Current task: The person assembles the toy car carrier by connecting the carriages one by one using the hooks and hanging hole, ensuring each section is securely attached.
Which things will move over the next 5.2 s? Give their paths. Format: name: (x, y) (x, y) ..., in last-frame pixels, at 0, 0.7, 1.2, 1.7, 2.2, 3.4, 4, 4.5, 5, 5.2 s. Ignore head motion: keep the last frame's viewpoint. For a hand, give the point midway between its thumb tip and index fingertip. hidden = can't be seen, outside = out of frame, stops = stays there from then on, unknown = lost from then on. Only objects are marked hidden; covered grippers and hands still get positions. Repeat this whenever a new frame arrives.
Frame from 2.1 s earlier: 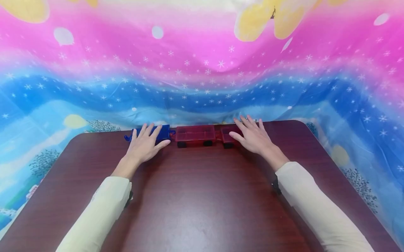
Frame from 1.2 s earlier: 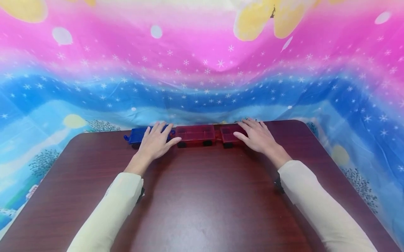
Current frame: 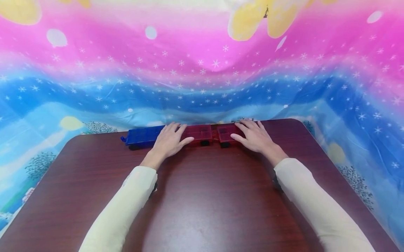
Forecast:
left hand: (192, 131) (197, 132) (199, 133) (200, 134) unknown

